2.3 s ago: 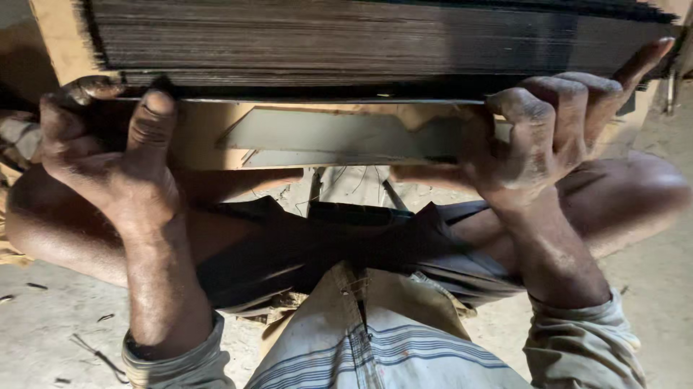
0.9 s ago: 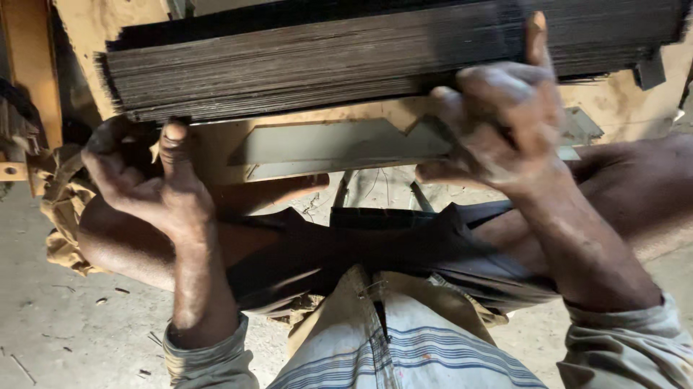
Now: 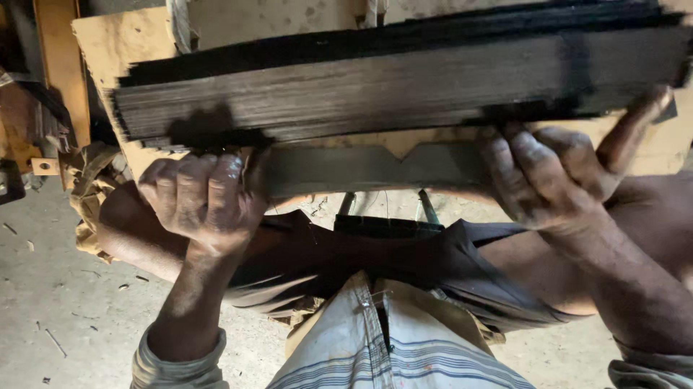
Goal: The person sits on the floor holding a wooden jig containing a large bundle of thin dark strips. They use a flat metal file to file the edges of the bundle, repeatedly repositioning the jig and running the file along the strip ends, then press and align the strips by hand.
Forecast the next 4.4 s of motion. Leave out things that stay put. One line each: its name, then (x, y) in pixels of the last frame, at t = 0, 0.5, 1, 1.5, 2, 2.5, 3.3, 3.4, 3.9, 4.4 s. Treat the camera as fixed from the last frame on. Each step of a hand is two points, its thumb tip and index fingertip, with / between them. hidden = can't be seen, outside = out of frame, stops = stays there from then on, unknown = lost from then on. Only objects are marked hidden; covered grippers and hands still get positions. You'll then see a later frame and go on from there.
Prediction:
notched grey metal strip: (390, 169) (394, 164) (399, 170) (421, 164) (472, 152) (481, 165) (504, 169) (490, 170) (483, 168) (498, 154)
left hand: (254, 152)/(232, 158) (251, 162)/(235, 159) (266, 178)/(242, 157) (303, 185)/(303, 149) (320, 160)/(332, 142) (537, 159)/(568, 145) (510, 169)/(506, 158) (498, 171)/(495, 160) (517, 165)/(528, 154) (511, 164)/(516, 156)
right hand: (494, 152)/(503, 137) (490, 167)/(502, 155) (478, 156)/(488, 138) (482, 205)/(512, 165) (602, 149)/(609, 147) (599, 155)/(608, 143) (513, 188)/(561, 156) (510, 188)/(556, 156) (504, 198)/(538, 161) (502, 211)/(526, 160)

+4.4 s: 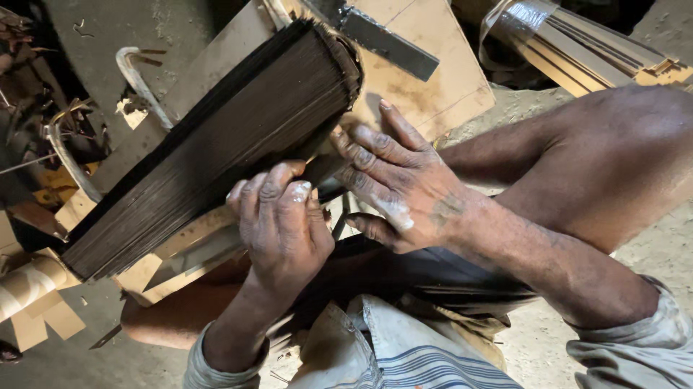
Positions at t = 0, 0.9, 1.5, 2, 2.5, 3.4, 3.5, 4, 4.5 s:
notched grey metal strip: (233, 211) (215, 222) (259, 199) hidden hidden hidden hidden hidden hidden
left hand: (310, 188)/(303, 183) (303, 188)/(299, 179) (305, 167)/(305, 170) (268, 181)/(275, 175) (259, 185)/(268, 177) (273, 180)/(269, 186) (266, 183)/(269, 179) (273, 164)/(275, 170) (273, 168)/(272, 165)
right hand: (353, 221)/(342, 171) (351, 204)/(346, 164) (403, 105)/(395, 67) (448, 200)/(441, 167) (447, 194)/(439, 157) (449, 194)/(435, 149) (446, 193)/(432, 147) (426, 172)/(404, 124) (360, 99)/(362, 91)

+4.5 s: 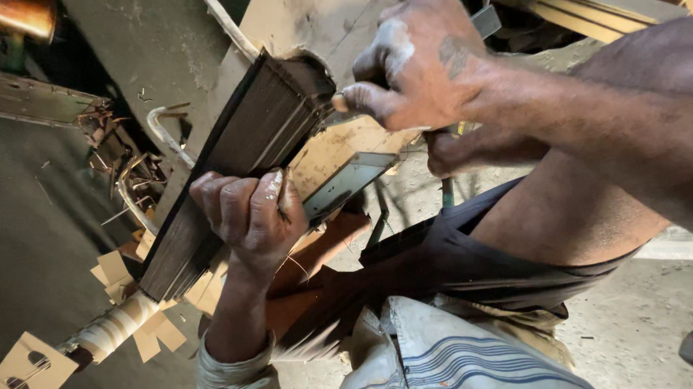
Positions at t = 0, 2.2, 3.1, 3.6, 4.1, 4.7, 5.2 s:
notched grey metal strip: hidden (254, 225) (270, 217) (277, 204) (281, 202) hidden hidden
left hand: (279, 179)/(275, 178) (284, 200)/(283, 195) (287, 175)/(286, 173) (288, 177)/(286, 173) (283, 172)/(286, 173) (290, 172)/(292, 173) (293, 187)/(294, 169)
right hand: (346, 98)/(350, 91) (433, 183)/(429, 92) (442, 176)/(427, 103) (445, 171)/(429, 107) (452, 168)/(435, 109) (460, 163)/(443, 113) (465, 142)/(445, 98)

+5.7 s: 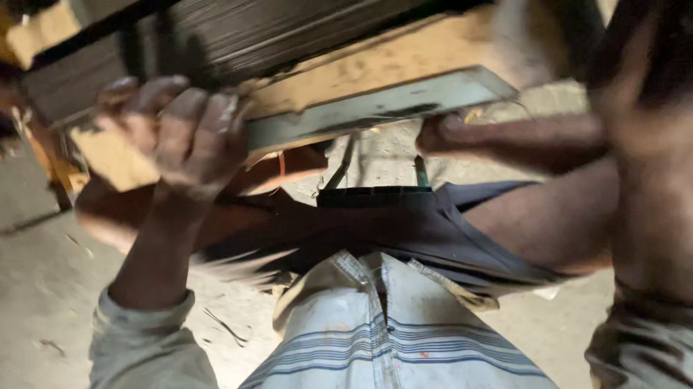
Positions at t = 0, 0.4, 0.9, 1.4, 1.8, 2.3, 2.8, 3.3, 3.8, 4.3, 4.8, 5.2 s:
notched metal strip with black smudge: (309, 121) (309, 121) (309, 121) (309, 121) (309, 121) (309, 121) (309, 121) (309, 121) (309, 121) (327, 117) (331, 124) (328, 123)
left hand: (246, 97)/(230, 98) (214, 102)/(220, 101) (213, 111)/(215, 101) (214, 103)/(206, 99) (222, 107)/(215, 111) (227, 111)/(219, 107) (218, 121)/(208, 124) (199, 116)/(182, 107) (196, 116)/(180, 119) (275, 154)/(254, 123) (295, 155)/(304, 127) (289, 160)/(279, 143)
right hand: (538, 73)/(564, 13) (491, 77)/(488, 38) (476, 72)/(464, 42) (477, 62)/(457, 41) (474, 45)/(449, 31) (475, 41)/(446, 36) (485, 32)/(462, 24) (440, 34)/(426, 24) (434, 27)/(408, 15) (356, 142)/(320, 103) (361, 149)/(313, 116) (359, 156)/(336, 144)

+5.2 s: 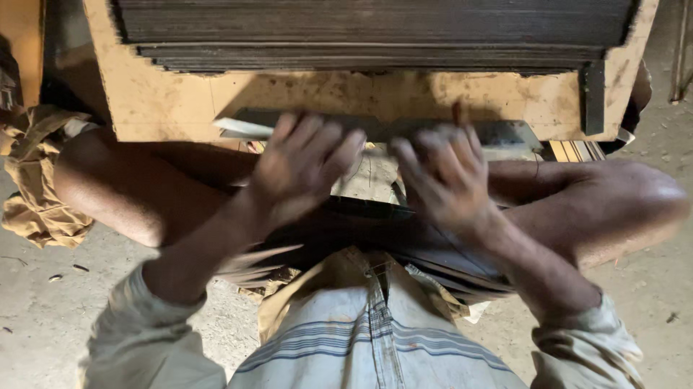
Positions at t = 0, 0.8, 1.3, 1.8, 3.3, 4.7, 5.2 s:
notched metal strip with black smudge: (377, 130) (385, 110) (379, 102) stops
notched grey metal strip: hidden (380, 131) (367, 141) (313, 120) (334, 89) (343, 103) (299, 65)
left hand: (356, 151)/(365, 133) (345, 128)/(336, 101) (312, 146)/(308, 129) (185, 108)/(155, 90) (184, 98)/(150, 94) (242, 119)/(229, 109) (250, 127)/(140, 76)
right hand: (406, 164)/(400, 147) (403, 161)/(415, 140) (452, 150)/(439, 139) (409, 125)/(406, 122) (436, 99)/(432, 87) (283, 120)/(271, 101) (275, 62)/(265, 62)

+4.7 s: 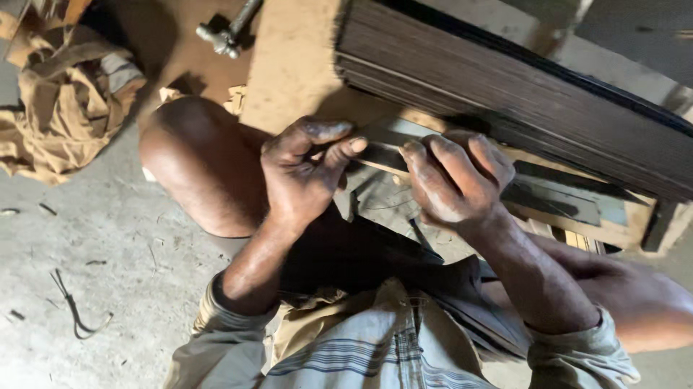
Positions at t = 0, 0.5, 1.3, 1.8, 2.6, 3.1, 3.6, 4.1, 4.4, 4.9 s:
notched grey metal strip: (476, 173) (464, 131) (483, 143) (473, 151) (524, 169) hidden hidden hidden hidden hidden
small pointed knife: hidden hidden hidden hidden hidden hidden (578, 212) (560, 196) (550, 203) (493, 222)
left hand: (357, 146)/(346, 132) (371, 159)/(304, 83) (344, 125)/(319, 87) (350, 119)/(374, 116) (455, 140)/(471, 146) (455, 144)/(474, 148) (448, 143)/(478, 150) (442, 146)/(472, 152) (456, 138)/(472, 152) (432, 157)/(442, 149)
right hand: (407, 165)/(411, 148) (429, 114)/(431, 115) (414, 124)/(401, 115) (551, 187)/(573, 192) (550, 211)/(594, 205) (604, 240)/(653, 230) (549, 261)/(618, 223) (538, 237)/(580, 210) (567, 242)/(583, 230) (502, 240)/(530, 224)

